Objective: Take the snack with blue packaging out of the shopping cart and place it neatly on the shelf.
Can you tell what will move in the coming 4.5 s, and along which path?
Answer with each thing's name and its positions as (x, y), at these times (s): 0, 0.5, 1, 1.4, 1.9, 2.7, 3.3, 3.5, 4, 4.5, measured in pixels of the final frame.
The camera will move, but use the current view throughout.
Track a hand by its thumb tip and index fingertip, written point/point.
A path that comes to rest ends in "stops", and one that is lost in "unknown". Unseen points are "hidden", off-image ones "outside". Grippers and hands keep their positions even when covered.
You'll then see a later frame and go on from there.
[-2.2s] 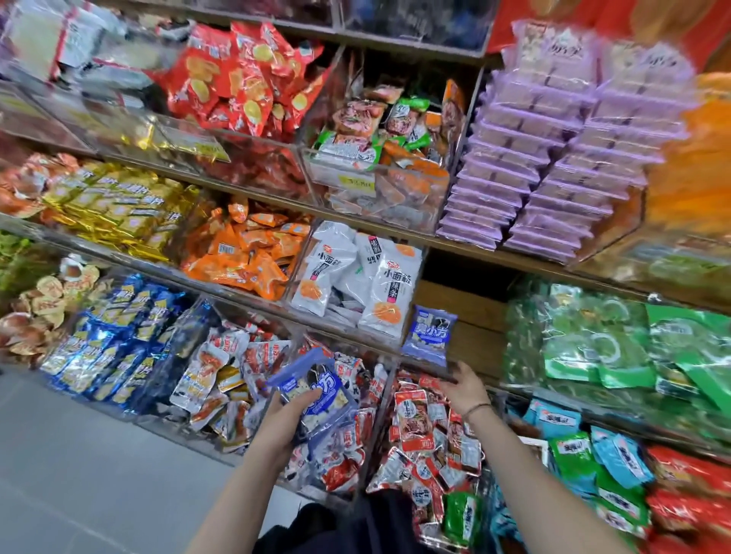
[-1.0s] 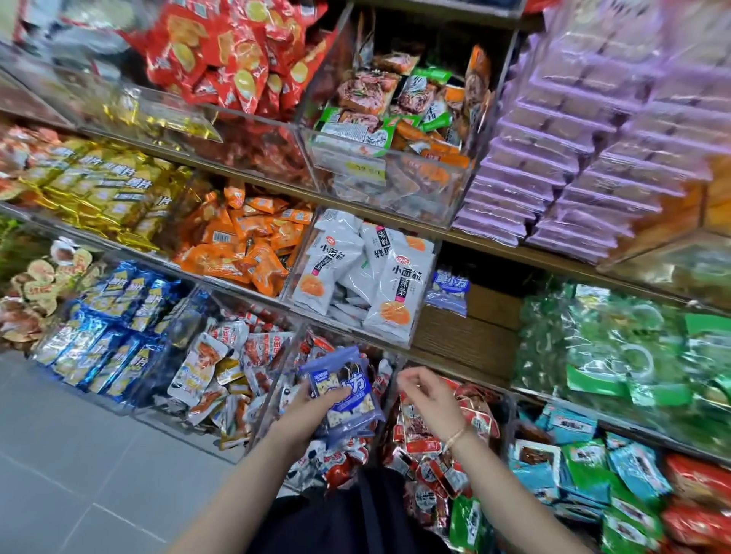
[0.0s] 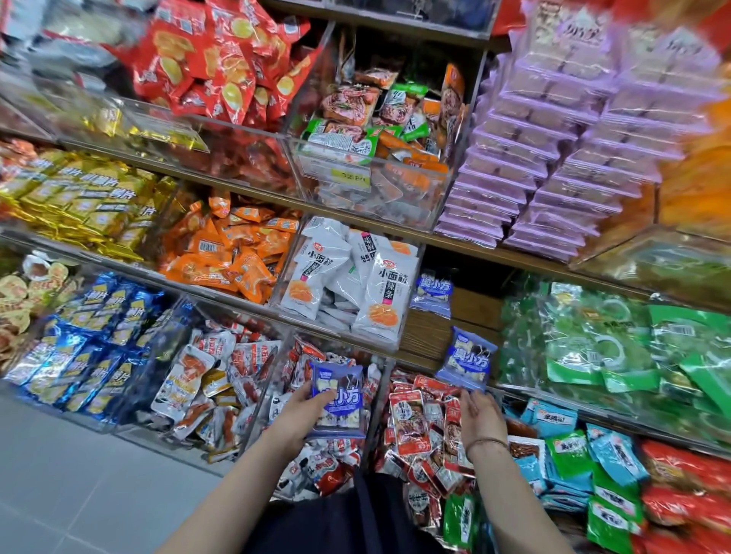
blue snack packet: (468, 359) (472, 345) (478, 303) stops
blue snack packet: (337, 399) (334, 400) (312, 409) (345, 402) (420, 397) (422, 337) stops
left hand: (334, 390)/(332, 385) (333, 393)/(331, 384) (309, 407)/(309, 397) (340, 402)/(342, 397) (353, 368)/(350, 344) (346, 383)/(342, 323) (344, 452)/(343, 441) (347, 514)/(349, 521) outside outside
right hand: (470, 392)/(466, 385) (447, 384)/(464, 350) (462, 335)/(471, 304) (403, 377)/(403, 366) (426, 395)/(430, 389) (427, 358)/(439, 335) (455, 443)/(449, 439) (470, 513)/(463, 510) outside outside

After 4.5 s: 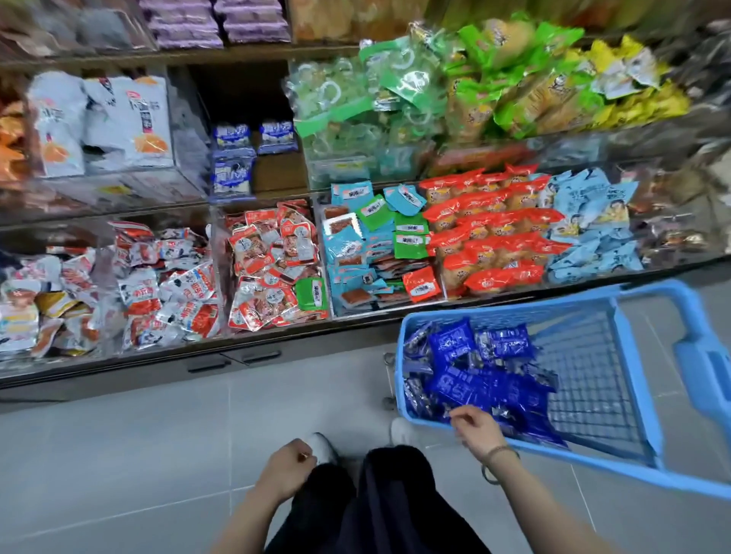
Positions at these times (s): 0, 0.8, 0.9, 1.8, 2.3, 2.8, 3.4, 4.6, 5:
blue snack packet: hidden hidden hidden (516, 355) (521, 355) (531, 345) (525, 341) (337, 304) (290, 226)
blue snack packet: hidden hidden hidden (519, 363) (516, 357) (508, 349) (501, 344) (168, 367) (131, 283)
blue snack packet: hidden (456, 385) (456, 385) (488, 382) (465, 366) (458, 359) (460, 355) (162, 381) (127, 307)
left hand: (310, 458)/(312, 463) (429, 432)/(415, 407) (428, 423)/(422, 399) (489, 361)/(482, 377) (514, 350)/(508, 349) (467, 327)/(491, 339) (501, 364)/(477, 349) (175, 381)/(173, 367) (142, 300)/(138, 290)
right hand: (456, 423)/(449, 422) (490, 391)/(503, 391) (479, 387)/(494, 386) (502, 373)/(516, 348) (511, 352)/(515, 336) (541, 339)/(515, 329) (526, 326)/(525, 316) (346, 308)/(356, 304) (301, 230)/(305, 223)

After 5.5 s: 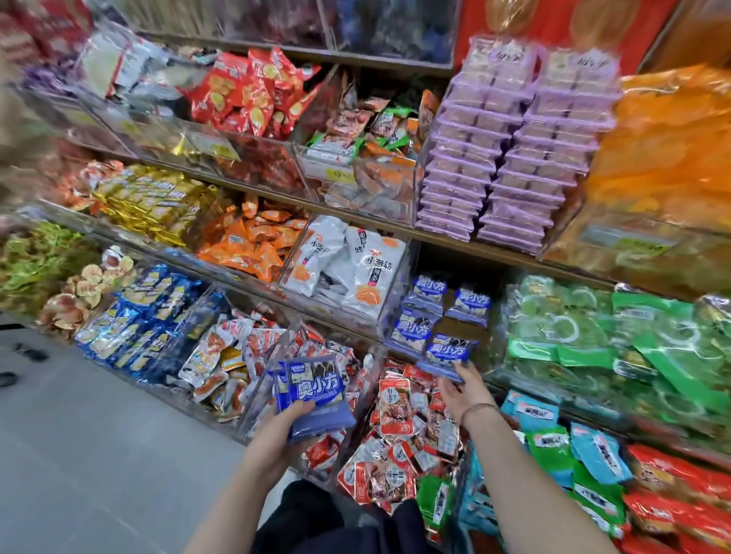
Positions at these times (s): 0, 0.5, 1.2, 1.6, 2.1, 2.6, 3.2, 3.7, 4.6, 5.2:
blue snack packet: (318, 394) (348, 372) (420, 357) (428, 288) stops
blue snack packet: (297, 401) (329, 376) (359, 369) (330, 361) (339, 363) (404, 371) (462, 302) (472, 301) (478, 307) (472, 305)
left hand: (315, 405)/(316, 397) (346, 387)/(339, 378) (364, 362)/(339, 367) (330, 358)/(332, 362) (337, 357)/(330, 362) (384, 354)/(380, 357) (389, 297)/(384, 280) stops
right hand: (451, 364)/(461, 359) (458, 371)/(456, 381) (433, 377)/(435, 378) (438, 301)/(444, 302) (429, 314)/(442, 301) (409, 383)/(410, 383) (468, 304)/(468, 305) (435, 313)/(451, 289) (434, 310)/(438, 280) (458, 320)/(461, 297)

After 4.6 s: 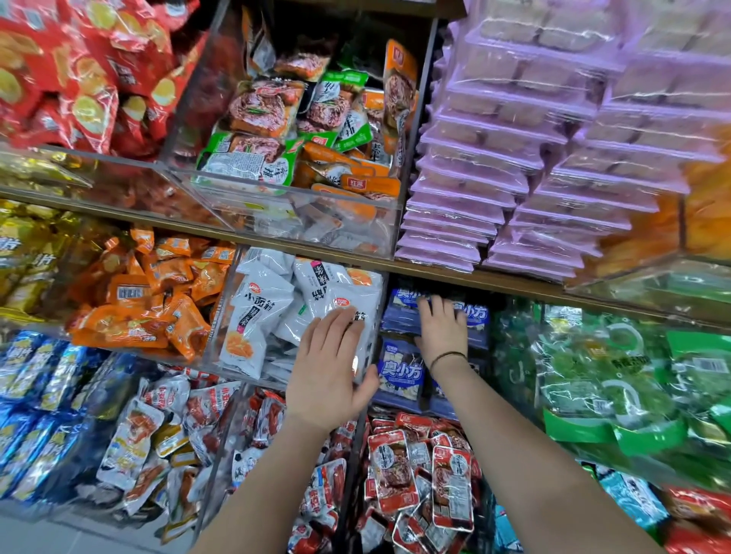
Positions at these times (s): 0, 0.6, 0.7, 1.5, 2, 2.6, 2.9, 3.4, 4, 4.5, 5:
left hand: (371, 363)/(359, 330) (369, 363)/(358, 332) (369, 363)/(358, 331) (369, 363)/(359, 330) (371, 367)/(358, 330) outside outside outside outside outside outside
right hand: (420, 336)/(422, 296) (452, 347)/(452, 316) (469, 347)/(461, 320) (473, 332)/(467, 304) (451, 356)/(467, 327) outside outside outside outside outside outside

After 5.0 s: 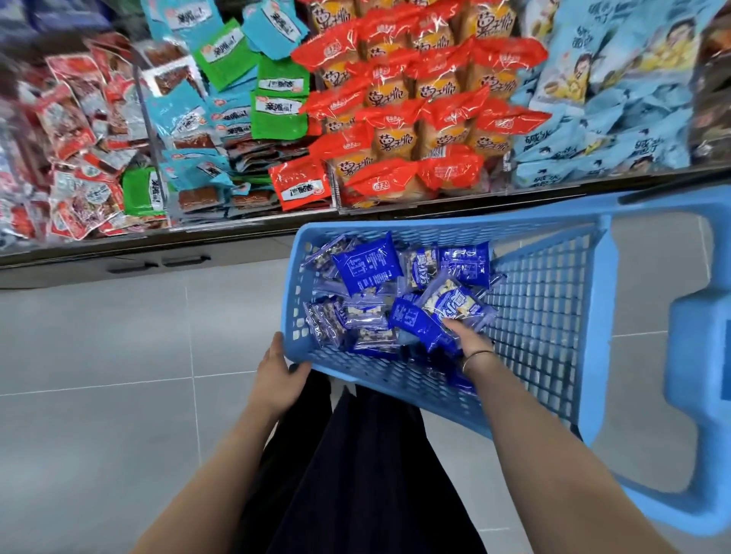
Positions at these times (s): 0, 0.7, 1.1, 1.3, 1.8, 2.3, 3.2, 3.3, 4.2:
bunch of blue snack packets: (440, 312) (410, 313) (401, 306) (379, 322) (383, 318) (374, 327) (267, 327) (269, 324) (299, 311)
blue snack packet: (367, 264) (367, 264) (367, 264) (367, 264) (367, 264) (367, 264) (350, 276) (337, 270) (296, 288)
left hand: (308, 359)/(290, 337) (368, 339)/(362, 314) (295, 358)/(300, 337) (295, 358)/(315, 335) (323, 284)/(353, 286) (354, 324)/(353, 311) (245, 329)/(239, 315) (244, 322)/(240, 313) (259, 326)/(282, 299)
right hand: (437, 321)/(450, 331) (399, 342)/(382, 327) (427, 332)/(436, 329) (394, 333)/(380, 320) (390, 335)/(392, 327) (369, 331)/(381, 302) (353, 275)/(370, 267) (344, 278)/(362, 271) (285, 329)/(319, 263)

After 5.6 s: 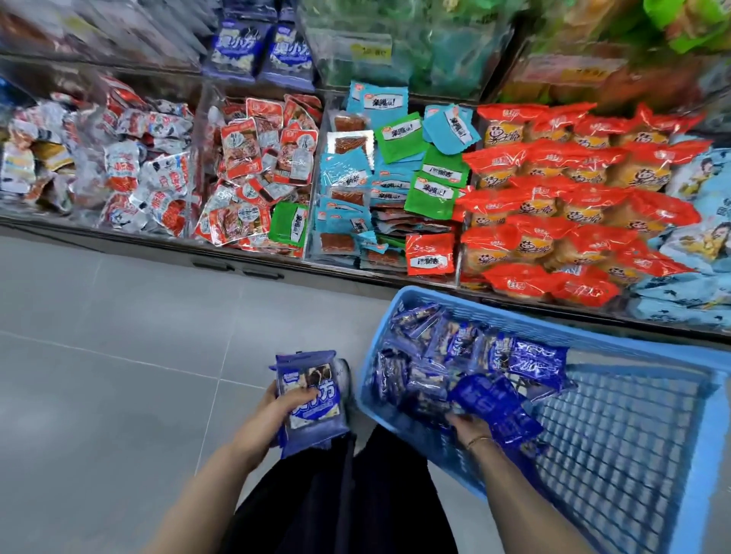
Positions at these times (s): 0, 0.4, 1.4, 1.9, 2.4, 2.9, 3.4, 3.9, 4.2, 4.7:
bunch of blue snack packets: (308, 409) (306, 420) (208, 372) (80, 327) (58, 177) (23, 104) (14, 66) (33, 61) (30, 62) (76, 78)
blue snack packet: (311, 394) (306, 405) (207, 358) (76, 310) (55, 163) (19, 90) (13, 53) (30, 48) (54, 59) (205, 86)
blue snack packet: hidden (428, 409) (347, 366) (226, 307) (235, 121) (212, 65) (252, 13) outside stops
left hand: (318, 397)/(312, 384) (309, 409)/(311, 400) (205, 365)/(222, 351) (62, 316)/(115, 302) (60, 162)/(78, 160) (9, 77)/(44, 87) outside/(41, 49) (30, 37)/(55, 45) (7, 12)/(57, 47) (79, 84)/(84, 76)
right hand: (445, 414)/(453, 425) (435, 403)/(447, 415) (377, 387)/(389, 355) (279, 324)/(289, 297) (264, 150)/(293, 147) (246, 99)/(273, 95) (243, 55)/(253, 51) (107, 56)/(116, 67) (84, 68)/(94, 81) (219, 84)/(217, 94)

